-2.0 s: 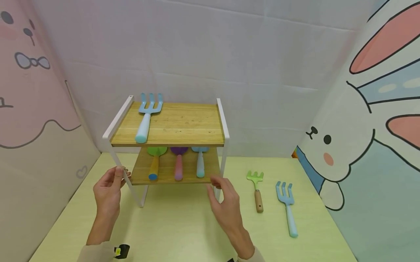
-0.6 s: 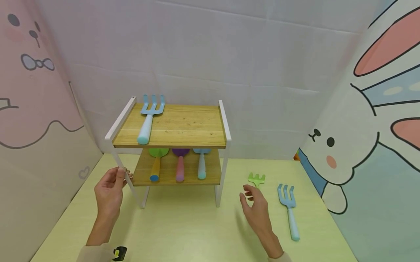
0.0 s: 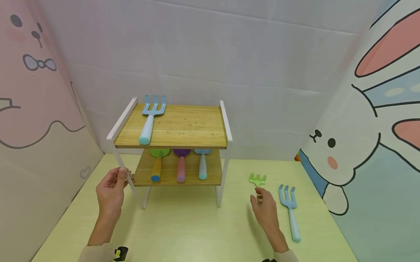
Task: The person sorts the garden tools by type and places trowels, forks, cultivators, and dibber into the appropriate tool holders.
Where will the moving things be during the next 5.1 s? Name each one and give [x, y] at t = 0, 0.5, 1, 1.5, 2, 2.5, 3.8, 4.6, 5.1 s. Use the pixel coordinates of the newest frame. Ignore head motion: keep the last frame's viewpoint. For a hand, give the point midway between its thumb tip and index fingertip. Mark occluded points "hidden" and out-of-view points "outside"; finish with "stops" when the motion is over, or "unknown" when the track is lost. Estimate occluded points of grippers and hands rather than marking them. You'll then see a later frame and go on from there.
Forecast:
green hand rake with wooden handle: [259, 187] [259, 187] [260, 194] [260, 195] [258, 196] [258, 197] [256, 187] [250, 186] [235, 188]
right hand: [252, 193] [260, 196] [262, 200] [260, 202] [259, 204] [259, 204] [258, 194] [255, 193] [247, 193]

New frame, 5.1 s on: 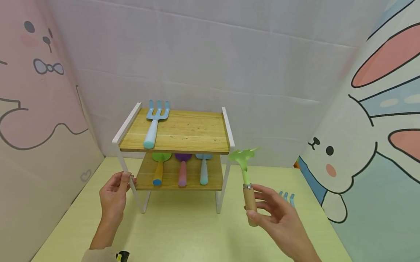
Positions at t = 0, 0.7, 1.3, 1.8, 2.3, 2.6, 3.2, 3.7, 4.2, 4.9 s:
green hand rake with wooden handle: [247, 187] [224, 176] [210, 164] [201, 153] [198, 145] [196, 141] [191, 137] [191, 130] [188, 125] [184, 121]
right hand: [248, 198] [225, 190] [211, 177] [203, 165] [199, 156] [195, 151] [192, 145] [188, 140] [188, 136] [181, 132]

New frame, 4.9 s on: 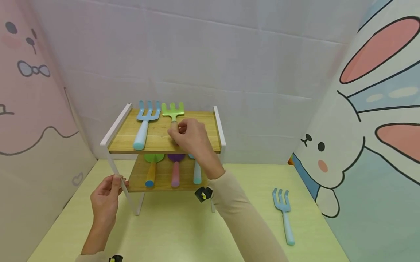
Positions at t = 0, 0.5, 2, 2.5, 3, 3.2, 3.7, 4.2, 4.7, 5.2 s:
right hand: [171, 132] [166, 130] [181, 148] [185, 166] [194, 180] [200, 184] [212, 193] [223, 201] [238, 205] [253, 203]

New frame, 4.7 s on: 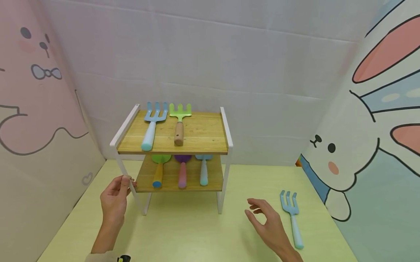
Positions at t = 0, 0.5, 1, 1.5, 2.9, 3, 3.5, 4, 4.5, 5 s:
light blue garden fork: [293, 218] [293, 218] [293, 218] [293, 218] [292, 219] [291, 219] [290, 219] [285, 215] [285, 208] [280, 208]
right hand: [245, 207] [261, 205] [273, 206] [287, 214] [291, 226] [291, 226] [288, 224] [284, 218] [281, 214] [276, 213]

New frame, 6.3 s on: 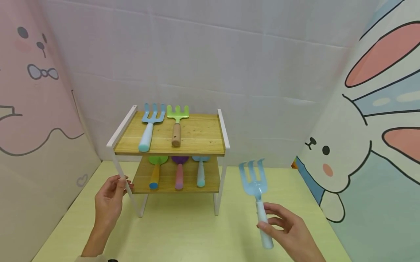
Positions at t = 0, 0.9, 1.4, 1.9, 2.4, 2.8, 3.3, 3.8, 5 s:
light blue garden fork: [259, 201] [234, 193] [221, 182] [213, 170] [211, 161] [206, 156] [206, 151] [204, 142] [204, 128]
right hand: [257, 212] [234, 207] [221, 197] [212, 184] [210, 171] [208, 162] [207, 158] [203, 149] [205, 136]

